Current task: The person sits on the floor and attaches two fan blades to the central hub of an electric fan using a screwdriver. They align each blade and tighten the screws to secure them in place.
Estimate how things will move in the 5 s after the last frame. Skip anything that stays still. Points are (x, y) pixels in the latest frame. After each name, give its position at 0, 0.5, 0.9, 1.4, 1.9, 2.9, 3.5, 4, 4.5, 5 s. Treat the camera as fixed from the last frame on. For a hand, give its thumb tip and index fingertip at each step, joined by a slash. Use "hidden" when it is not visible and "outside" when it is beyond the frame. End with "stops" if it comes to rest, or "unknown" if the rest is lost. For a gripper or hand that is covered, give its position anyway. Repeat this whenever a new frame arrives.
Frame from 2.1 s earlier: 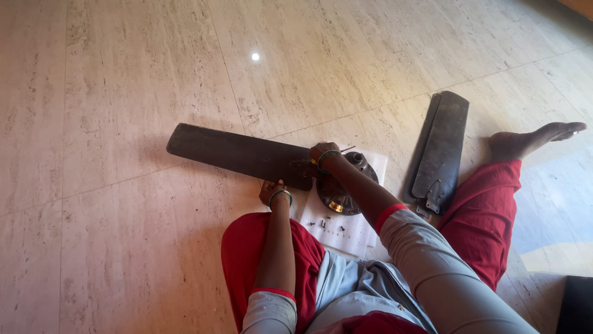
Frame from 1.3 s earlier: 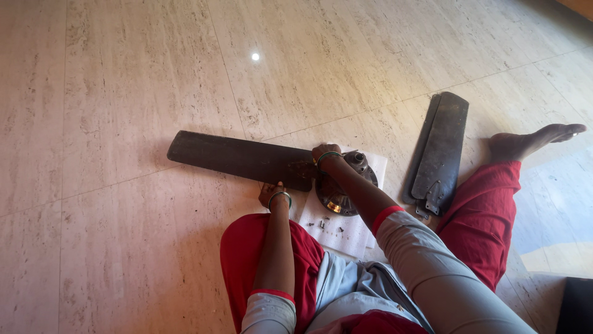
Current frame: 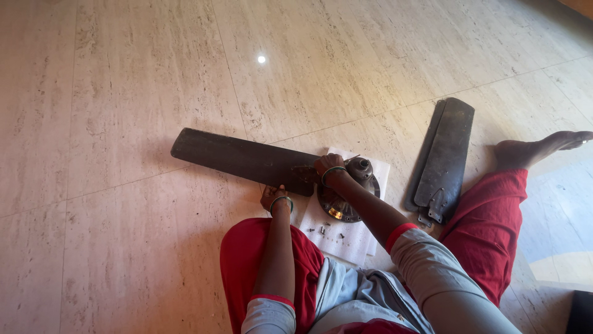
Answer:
yellow-handled screwdriver: (345, 161) (342, 163) (344, 163) (342, 164) (327, 151) (453, 182) (370, 152) (337, 157) (332, 161) (332, 163)
left hand: (281, 187)/(275, 180) (282, 186)/(274, 178) (282, 187)/(273, 178) (282, 188)/(273, 179) (285, 188)/(279, 193) (284, 186)/(282, 188) (284, 185)/(281, 188) (283, 188)/(276, 180) stops
right hand: (320, 176)/(324, 173) (323, 176)/(323, 171) (323, 176)/(323, 172) (322, 170)/(323, 170) (323, 158)/(325, 150) (466, 174)/(461, 160) (378, 148)/(381, 133) (338, 153)/(343, 143) (330, 159)/(338, 151) (328, 160)/(337, 153)

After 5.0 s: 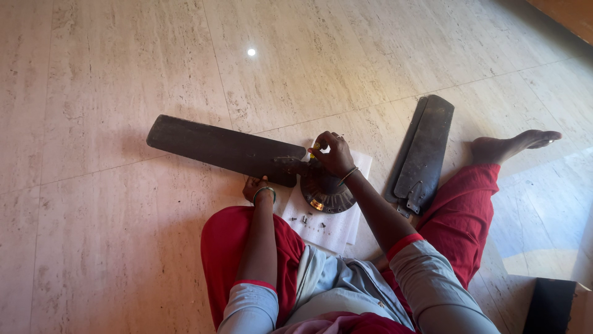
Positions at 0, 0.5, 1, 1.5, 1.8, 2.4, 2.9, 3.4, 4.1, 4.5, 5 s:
right hand: (309, 150)/(318, 144) (310, 150)/(318, 144) (312, 148)/(310, 141) (313, 149)/(310, 144) (312, 150)/(309, 144) (310, 152)/(308, 146) stops

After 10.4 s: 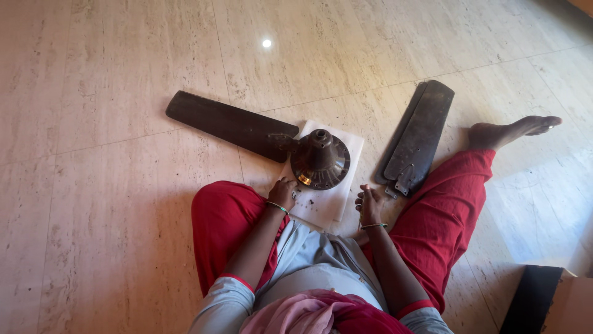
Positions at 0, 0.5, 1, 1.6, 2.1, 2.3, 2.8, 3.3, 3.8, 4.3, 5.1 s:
dark brown fan blade: (233, 125) (233, 125) (231, 128) (216, 151) (212, 157) (211, 156) (211, 156) (209, 156) stops
yellow-handled screwdriver: (362, 204) (340, 202) (338, 198) (343, 197) (346, 204) (346, 206) (330, 210) (312, 177) (290, 152) stops
small metal screw: hidden hidden (287, 182) (281, 170) hidden hidden hidden hidden hidden hidden hidden
left hand: (294, 198)/(296, 186) (289, 184)/(292, 184) (285, 180)/(290, 177) (284, 169)/(283, 165) (286, 161)/(284, 156) (287, 159)/(287, 156) (289, 161)/(288, 159) (288, 161)/(286, 151) (290, 166)/(285, 150) stops
right hand: (363, 186)/(360, 188) (333, 185)/(332, 184) (333, 178)/(332, 182) (336, 179)/(335, 179) (347, 181)/(346, 180) (352, 187)/(350, 184) (340, 193)/(340, 189) (316, 178)/(317, 169) (296, 149)/(292, 140) stops

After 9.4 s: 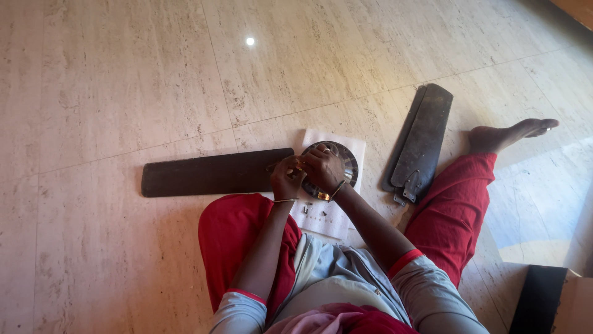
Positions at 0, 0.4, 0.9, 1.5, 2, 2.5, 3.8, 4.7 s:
yellow-handled screwdriver: (297, 166) (297, 168) (300, 165) (296, 164) (297, 161) (296, 163) (299, 166) (312, 214)
left hand: (303, 171)/(297, 159) (300, 168)/(301, 161) (302, 167)/(299, 160) (298, 166)/(293, 149) (301, 170)/(295, 159) (294, 164)/(300, 150) (296, 162)/(302, 153) (287, 179)/(293, 159)
right hand: (301, 164)/(300, 159) (299, 165)/(297, 160) (301, 165)/(298, 159) (299, 165)/(294, 160) (293, 163)/(301, 158) (350, 196)/(350, 192) (381, 206)/(378, 200) (374, 207)/(371, 201)

